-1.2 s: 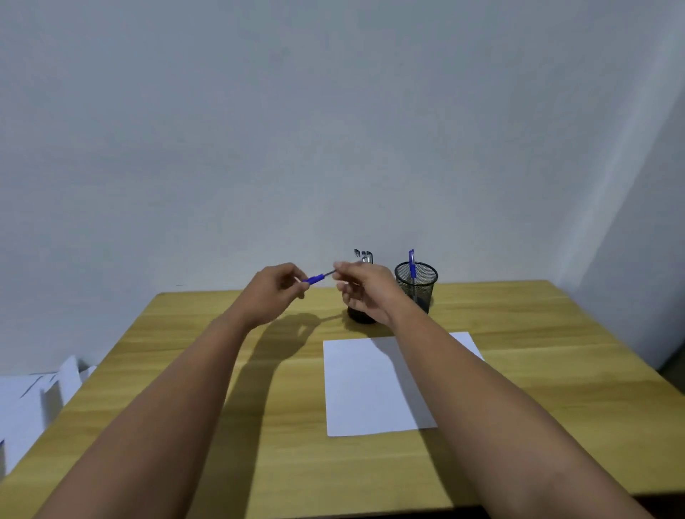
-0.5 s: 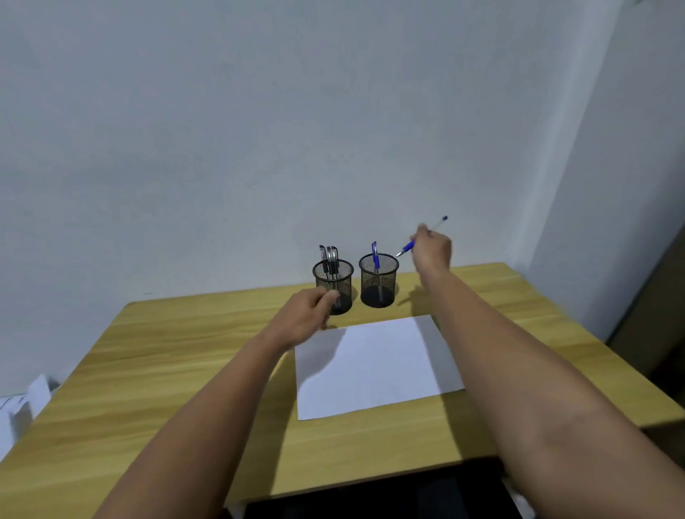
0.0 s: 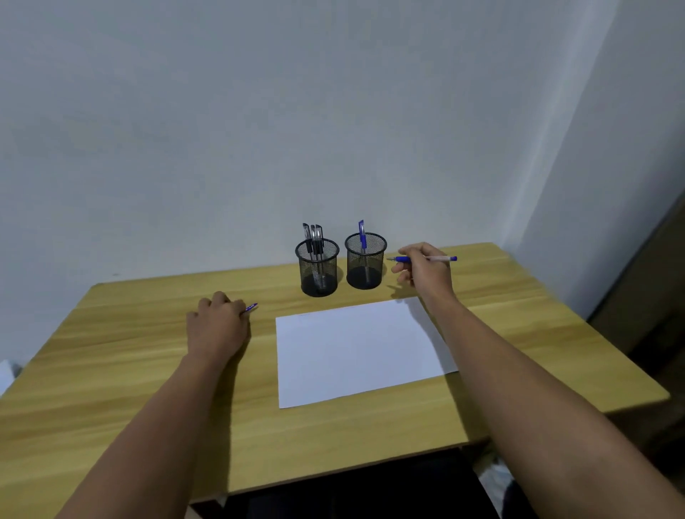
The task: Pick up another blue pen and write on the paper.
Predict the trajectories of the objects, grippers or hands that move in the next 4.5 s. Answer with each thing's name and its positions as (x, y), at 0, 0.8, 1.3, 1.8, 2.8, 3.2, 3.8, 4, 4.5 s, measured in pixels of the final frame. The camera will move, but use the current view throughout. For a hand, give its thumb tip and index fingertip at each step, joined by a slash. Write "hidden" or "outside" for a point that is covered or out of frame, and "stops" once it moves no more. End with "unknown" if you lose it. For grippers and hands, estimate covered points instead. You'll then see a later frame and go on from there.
blue pen: (424, 259) (393, 288) (390, 290) (385, 292) (389, 288) (389, 288) (390, 287) (390, 287) (400, 284)
left hand: (243, 314)/(239, 310) (292, 336)/(287, 317) stops
right hand: (408, 255)/(399, 257) (366, 286)/(376, 301) (361, 290)/(372, 306) (360, 294)/(369, 308) (370, 290)/(381, 305) (369, 289)/(382, 304) (373, 288)/(386, 304) (374, 289)/(387, 304) (380, 285)/(382, 296)

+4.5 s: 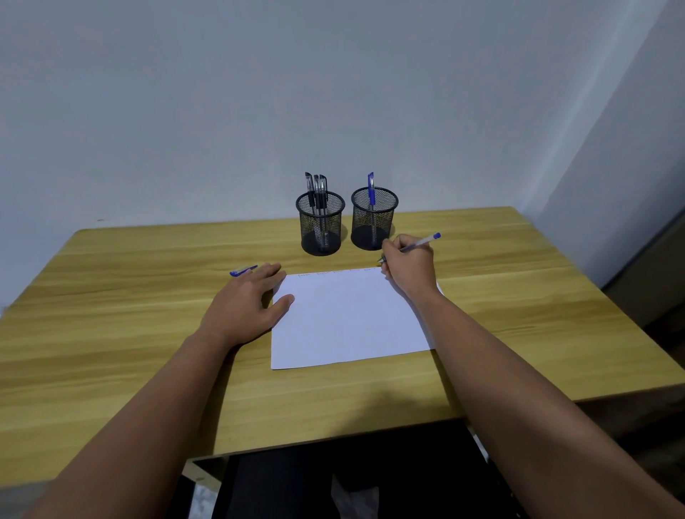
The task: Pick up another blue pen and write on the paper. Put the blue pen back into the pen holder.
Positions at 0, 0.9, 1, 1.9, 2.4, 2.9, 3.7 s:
blue pen: (410, 247) (408, 223) (407, 216) (337, 229) (348, 230) (372, 222) (384, 171)
blue and clear pen cap: (243, 271) (242, 269) (244, 268) (283, 229) (315, 214) (350, 200) (388, 143)
left hand: (289, 296)/(285, 272) (228, 265)/(221, 252) (237, 272)/(229, 267) (275, 229)/(286, 227) (304, 208)/(310, 205) (342, 188)/(352, 186) (397, 215)/(355, 208)
right hand: (388, 247)/(390, 259) (375, 215)/(386, 231) (368, 207)/(387, 224) (337, 235)/(339, 230) (348, 235)/(343, 232) (369, 227)/(362, 227) (380, 177)/(384, 178)

